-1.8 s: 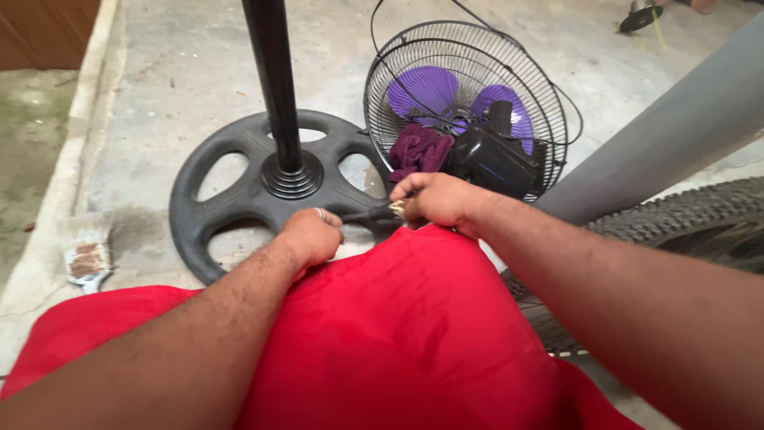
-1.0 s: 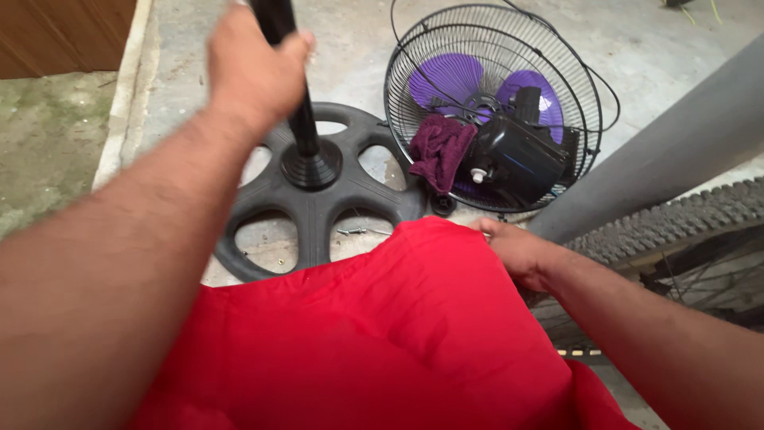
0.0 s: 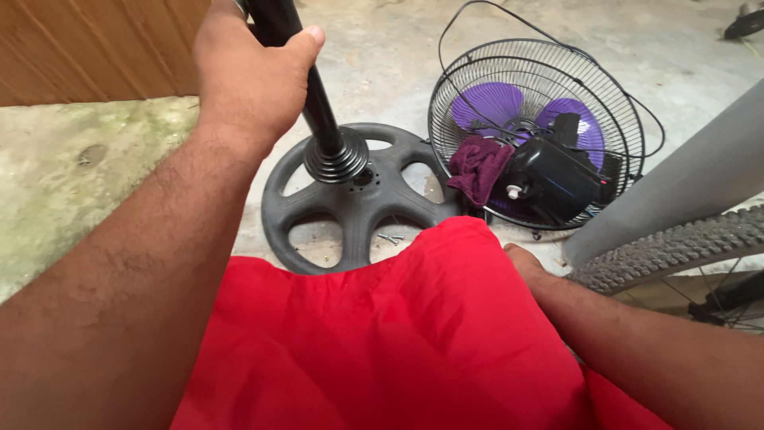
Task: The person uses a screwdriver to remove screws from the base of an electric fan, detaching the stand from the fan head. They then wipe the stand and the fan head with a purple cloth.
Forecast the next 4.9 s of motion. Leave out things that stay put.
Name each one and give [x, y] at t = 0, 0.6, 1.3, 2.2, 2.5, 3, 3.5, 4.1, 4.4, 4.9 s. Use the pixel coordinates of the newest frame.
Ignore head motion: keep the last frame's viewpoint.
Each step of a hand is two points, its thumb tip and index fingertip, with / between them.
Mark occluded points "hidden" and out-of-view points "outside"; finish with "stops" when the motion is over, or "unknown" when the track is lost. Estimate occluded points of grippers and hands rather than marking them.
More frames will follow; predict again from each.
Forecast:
black and chrome fan stand pole: [298, 66] [266, 79] [211, 81] [224, 91] [212, 86] [193, 89] [81, 109] [306, 212] [313, 209] [316, 218]
screwdriver with black and gold handle: hidden [491, 259] [419, 204] [316, 177] [339, 202] [397, 220] [346, 238] stops
left hand: [313, 32]/[275, 20] [270, 50]/[228, 29] [216, 52]/[176, 44] [200, 48]/[184, 61] [186, 45]/[167, 51] [185, 62]/[151, 71] [189, 104]/[171, 108] [318, 234]/[273, 202] [335, 238]/[315, 232] [345, 236]/[322, 234]
right hand: [481, 262]/[484, 263] [484, 253]/[495, 264] [460, 256]/[460, 250] [356, 181]/[357, 187] [386, 210]/[385, 205] [435, 221]/[438, 221] [375, 137]/[385, 152] [390, 97]/[384, 89] [400, 131]/[406, 104] [409, 110]/[394, 121]

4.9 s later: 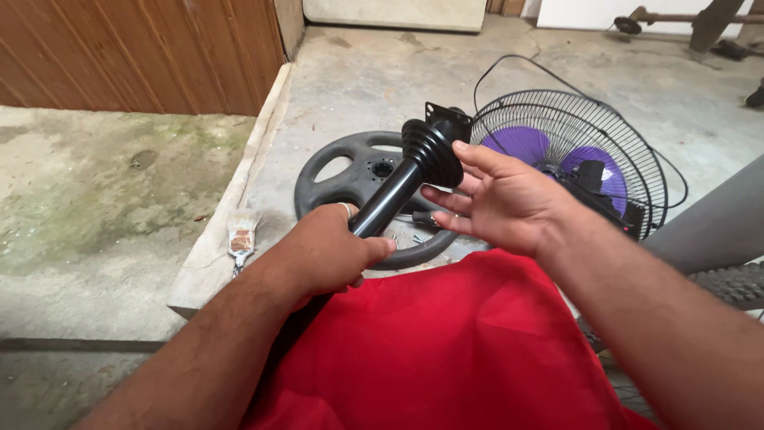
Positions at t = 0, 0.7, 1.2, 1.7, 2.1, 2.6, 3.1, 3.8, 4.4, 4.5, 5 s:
black and chrome fan stand pole: [358, 233] [354, 254] [351, 247] [369, 243] [376, 205] [411, 271] [393, 262] [419, 256] [424, 265] [441, 234] [436, 269]
purple cloth: hidden hidden [500, 186] [423, 165] [420, 202] [474, 167] [479, 151] [506, 149] [509, 159] [500, 161] [524, 157]
left hand: [395, 243]/[371, 242] [399, 245]/[384, 241] [375, 167]/[337, 186] [400, 195]/[348, 201] [388, 174]/[341, 185] [402, 189]/[459, 269] [452, 229]/[420, 243] [462, 266]/[434, 252] [471, 277]/[454, 289] [451, 269]/[433, 263] [508, 283]/[471, 289]
right hand: [459, 144]/[442, 153] [471, 183]/[455, 180] [526, 171]/[526, 172] [412, 171]/[407, 153] [417, 190]/[420, 179] [523, 83]/[458, 103] [478, 82]/[463, 100] [517, 51]/[495, 87] [505, 70]/[482, 107] [499, 84]/[486, 108] [548, 58]/[514, 90]

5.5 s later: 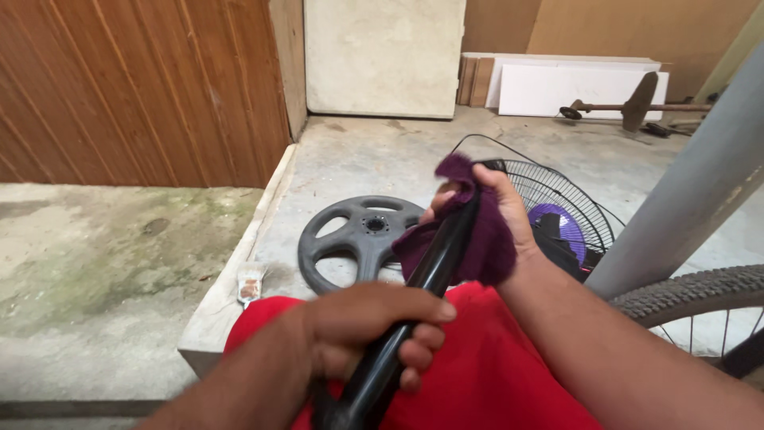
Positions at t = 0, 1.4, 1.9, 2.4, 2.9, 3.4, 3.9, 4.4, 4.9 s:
black and chrome fan stand pole: [418, 299] [374, 269] [387, 293] [430, 327] [376, 324] [431, 296] [402, 270] [432, 321] [412, 267]
purple cloth: [472, 229] [504, 243] [492, 225] [521, 283] [492, 268] [508, 276] [549, 263] [501, 213] [519, 264]
left hand: [451, 317]/[434, 329] [417, 265]/[395, 247] [425, 313]/[391, 286] [470, 339]/[450, 284] [442, 295]/[433, 309] [455, 323]/[434, 278] [446, 287]/[420, 239] [476, 373]/[468, 355] [466, 289]/[428, 249]
right hand: [473, 167]/[452, 188] [504, 156]/[496, 188] [492, 204]/[469, 183] [467, 240]/[468, 235] [480, 225]/[461, 216] [466, 223]/[460, 235] [548, 197]/[504, 209] [499, 194]/[460, 212] [505, 162]/[492, 180]

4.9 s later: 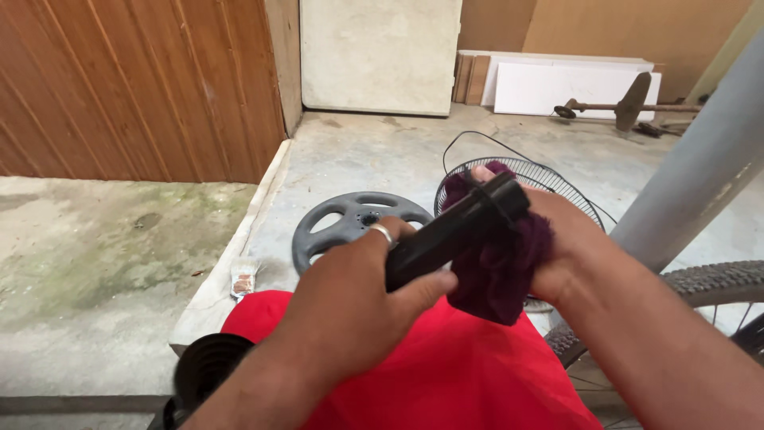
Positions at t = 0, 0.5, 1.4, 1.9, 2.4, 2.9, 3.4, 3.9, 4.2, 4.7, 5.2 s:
black and chrome fan stand pole: [394, 265] [387, 261] [435, 265] [428, 276] [393, 310] [372, 285] [425, 260] [379, 204] [402, 155] [462, 184] [443, 128]
purple cloth: [499, 260] [534, 270] [516, 251] [462, 266] [451, 234] [482, 214] [500, 172] [413, 246] [400, 321] [450, 242] [465, 237]
left hand: [446, 285]/[410, 248] [427, 255]/[418, 273] [468, 281]/[421, 285] [449, 290]/[415, 290] [439, 250]/[426, 279] [419, 238]/[414, 243] [451, 290]/[424, 280] [408, 220]/[374, 230] [434, 161]/[405, 155] [424, 205]/[411, 228] [380, 219]/[386, 268]
right hand: [483, 162]/[471, 179] [499, 203]/[477, 206] [492, 162]/[505, 159] [459, 225]/[468, 224] [454, 211]/[454, 196] [501, 194]/[493, 153] [517, 98]/[492, 121] [436, 177]/[404, 205] [390, 251]/[365, 269] [434, 199]/[435, 206] [463, 174]/[452, 185]

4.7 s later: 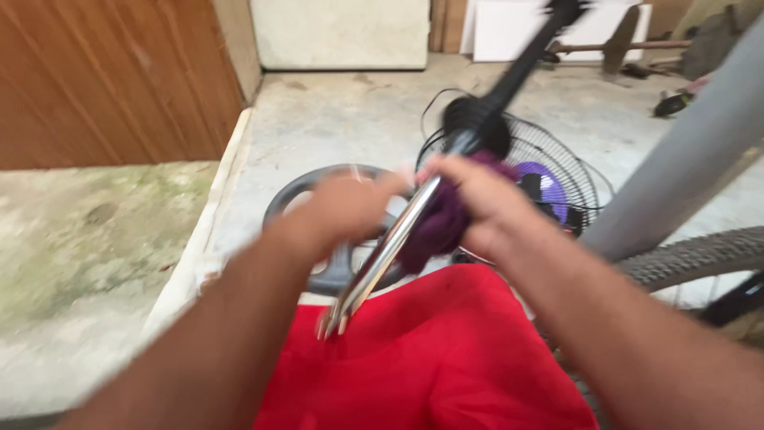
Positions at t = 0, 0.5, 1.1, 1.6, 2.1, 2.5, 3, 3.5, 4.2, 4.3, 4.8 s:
black and chrome fan stand pole: [460, 149] [439, 79] [433, 126] [441, 141] [468, 170] [509, 167] [491, 180] [486, 192] stops
round grey five-spoke fan base: [346, 233] [346, 233] [346, 233] [346, 233] [346, 233] [346, 233] [346, 233] [346, 233] [341, 163] [338, 165] [304, 165]
purple cloth: [444, 217] [462, 215] [459, 175] [527, 143] [451, 252] [475, 227] [475, 228] [460, 246] [429, 261] [430, 262] [444, 259]
left hand: [414, 176]/[399, 201] [362, 194]/[370, 251] [407, 181]/[393, 161] [416, 194]/[400, 173] [417, 207]/[424, 206] [329, 242]/[317, 239] [303, 270]/[289, 280] [310, 267]/[296, 283] [296, 233]/[295, 241] [290, 234]/[289, 239] [223, 213]/[214, 218]
right hand: [426, 167]/[427, 175] [462, 138]/[448, 151] [445, 123]/[437, 126] [560, 70]/[519, 94] [438, 198]/[439, 205] [472, 183]/[470, 188] [474, 188]/[475, 195] [442, 227]/[443, 233] [416, 248]/[416, 250] [420, 237]/[419, 240] [440, 225]/[437, 231]

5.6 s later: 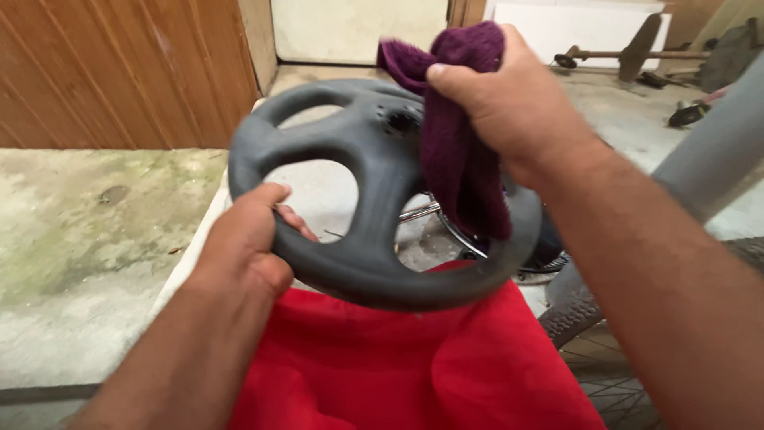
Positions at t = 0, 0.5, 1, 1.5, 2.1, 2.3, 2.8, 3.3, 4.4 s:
round grey five-spoke fan base: [388, 179] [406, 282] [403, 278] [409, 282] [409, 262] [416, 246] [390, 244] [365, 292] [342, 299]
purple cloth: [456, 131] [399, 224] [347, 266] [365, 310] [462, 215] [480, 180] [441, 146] [353, 198] [228, 165]
left hand: [281, 184]/[278, 196] [309, 234]/[308, 249] [260, 242]/[295, 269] [262, 253]/[294, 277] [237, 253]/[277, 272] [241, 262]/[300, 282] [241, 208]/[259, 206] [261, 276]/[280, 281] [182, 279]/[273, 275]
right hand: [435, 73]/[445, 52] [417, 223]/[427, 196] [374, 278]/[377, 255] [370, 340]/[375, 305] [432, 141]/[445, 159] [417, 104]/[431, 128] [357, 65]/[387, 89] [356, 239]/[357, 206] [241, 185]/[243, 165]

